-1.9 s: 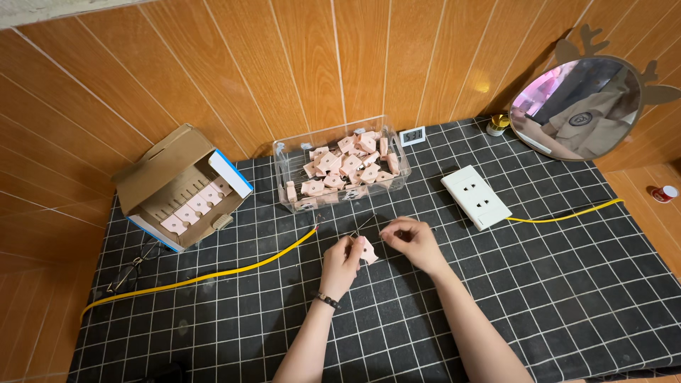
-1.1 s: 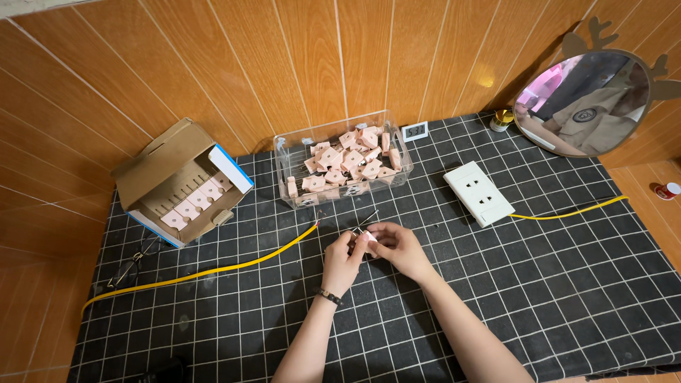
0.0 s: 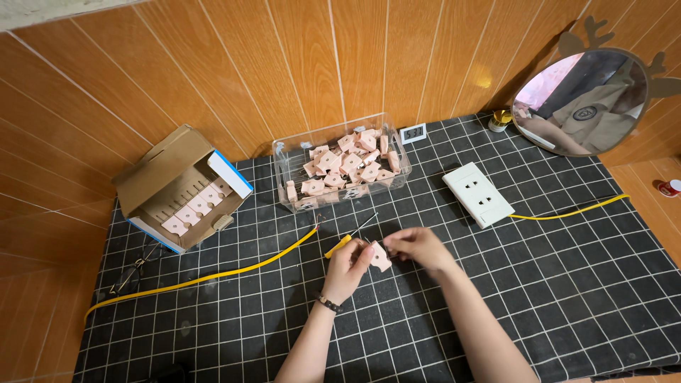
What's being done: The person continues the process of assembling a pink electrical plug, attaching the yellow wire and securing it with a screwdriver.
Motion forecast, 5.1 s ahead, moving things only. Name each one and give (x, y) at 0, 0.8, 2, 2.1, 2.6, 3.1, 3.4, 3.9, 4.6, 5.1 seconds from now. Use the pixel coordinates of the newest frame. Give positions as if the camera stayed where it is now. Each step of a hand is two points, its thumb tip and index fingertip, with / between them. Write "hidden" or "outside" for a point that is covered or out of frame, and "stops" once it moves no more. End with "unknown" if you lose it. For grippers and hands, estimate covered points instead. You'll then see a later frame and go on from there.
pink electrical plug: (379, 256) (366, 247) (410, 209) (409, 208) (405, 210) stops
yellow and blue screwdriver: (347, 239) (347, 239) (364, 245) (366, 246) (364, 246) (362, 240) stops
left hand: (372, 247)/(373, 255) (366, 242)/(360, 250) (367, 254)/(362, 243) (368, 255)/(363, 244) (368, 253)/(363, 245) (363, 246)/(361, 241) (362, 243)/(362, 238) (355, 241)/(354, 229) (357, 242)/(350, 226) (362, 244)/(354, 227)
right hand: (386, 243)/(386, 239) (366, 259)/(362, 247) (405, 218)/(405, 211) (405, 218)/(404, 211) (400, 222)/(402, 213) stops

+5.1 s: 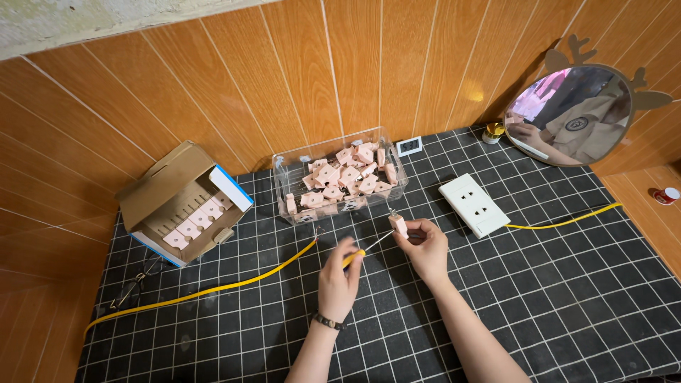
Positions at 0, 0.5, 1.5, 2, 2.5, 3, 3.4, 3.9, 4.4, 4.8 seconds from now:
pink electrical plug: (399, 226) (398, 226) (398, 227) (401, 225) (398, 228) (397, 227) (395, 232) (413, 221) (383, 236) (356, 253)
yellow and blue screwdriver: (360, 253) (359, 254) (360, 254) (361, 255) (363, 258) (367, 262) (364, 264) (363, 254) (357, 261) (349, 266)
left hand: (359, 257)/(352, 240) (354, 255)/(347, 239) (357, 258)/(359, 248) (356, 252)/(363, 249) (363, 264)/(366, 250) (366, 264)/(374, 257) (368, 265)/(375, 257) (362, 261)/(365, 252) (364, 257)/(361, 245) (360, 255)/(352, 248)
right hand: (394, 234)/(400, 226) (394, 235)/(399, 226) (395, 235)/(399, 229) (398, 234)/(402, 226) (396, 237)/(400, 233) (394, 236)/(397, 228) (391, 242)/(394, 235) (408, 229)/(416, 221) (379, 245)/(382, 233) (362, 267)/(360, 244)

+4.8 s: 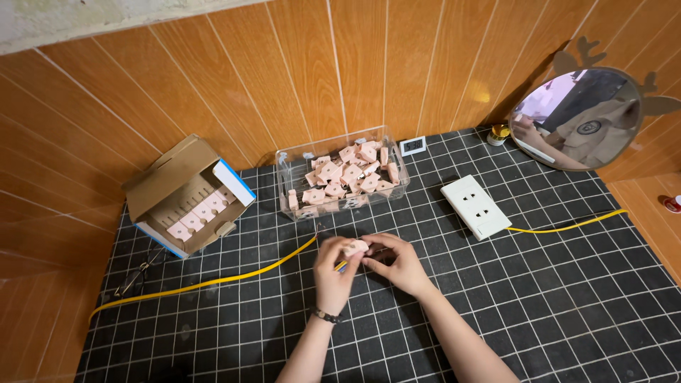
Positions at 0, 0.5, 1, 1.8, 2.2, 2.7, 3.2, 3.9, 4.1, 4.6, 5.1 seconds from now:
pink electrical plug: (355, 248) (186, 224) (235, 199) (183, 196) (212, 176) hidden hidden hidden hidden hidden hidden
yellow and blue screwdriver: (343, 264) (343, 264) (343, 264) (343, 264) (343, 264) (343, 264) (343, 264) (343, 264) (343, 264) (350, 263) (321, 245)
pink electrical plug: hidden hidden hidden hidden hidden hidden hidden (327, 168) (332, 171) (405, 224) (415, 226)
left hand: (360, 250)/(352, 243) (200, 218)/(183, 222) (242, 197)/(228, 198) (195, 186)/(190, 195) (217, 182)/(215, 178) (210, 182)/(206, 173) (213, 210)/(193, 208) (331, 181)/(327, 162) (337, 183)/(330, 173) (355, 275)/(351, 256) (324, 247)/(317, 240)
right hand: (362, 262)/(360, 239) (363, 260)/(359, 255) (362, 261)/(358, 257) (362, 259)/(356, 254) (361, 260)/(357, 256) (362, 259)/(356, 255) (361, 257)/(357, 253) (366, 254)/(362, 249) (367, 248)/(364, 233) (411, 221)/(402, 214) (425, 214)/(415, 223)

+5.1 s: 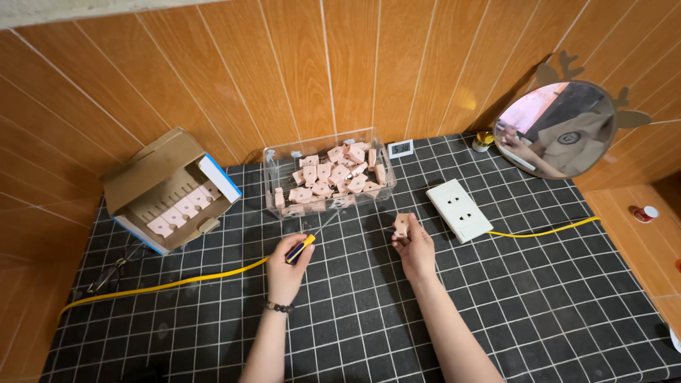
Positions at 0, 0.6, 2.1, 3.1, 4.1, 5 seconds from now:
yellow and blue screwdriver: (308, 242) (300, 248) (299, 255) (313, 251) (301, 259) (323, 265)
left hand: (311, 244)/(303, 237) (303, 241)/(301, 246) (287, 242)/(298, 252) (310, 245)/(313, 247) (295, 246)/(298, 255) (318, 254)/(321, 260)
right hand: (411, 214)/(401, 222) (408, 213)/(398, 222) (407, 213)/(398, 224) (400, 216)/(386, 216) stops

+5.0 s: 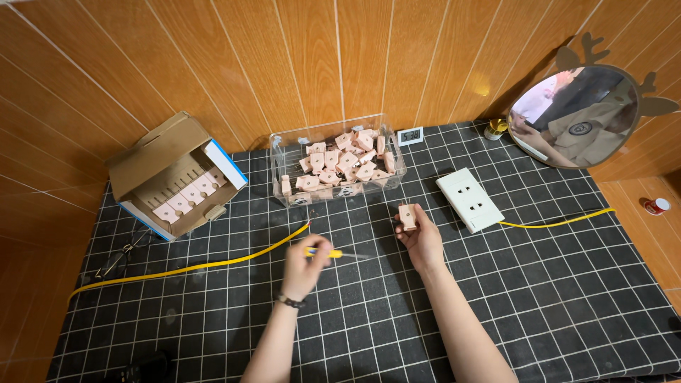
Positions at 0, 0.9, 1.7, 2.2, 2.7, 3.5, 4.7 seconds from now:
yellow and blue screwdriver: (333, 254) (354, 261) (329, 238) (331, 240) (336, 243) (338, 246) (341, 244)
pink electrical plug: (408, 217) (406, 217) (388, 216) (387, 215) (386, 216) stops
left hand: (327, 243)/(331, 249) (353, 256)/(353, 257) (332, 244)/(328, 233) (333, 243)/(331, 235) (338, 247)/(336, 239) (340, 249)/(339, 242) (336, 253)/(342, 245)
right hand: (416, 205)/(400, 205) (414, 206)/(399, 205) (400, 212)/(385, 200) (396, 215)/(385, 200) (396, 218)/(385, 200) (392, 220)/(379, 208) (388, 222)/(383, 209)

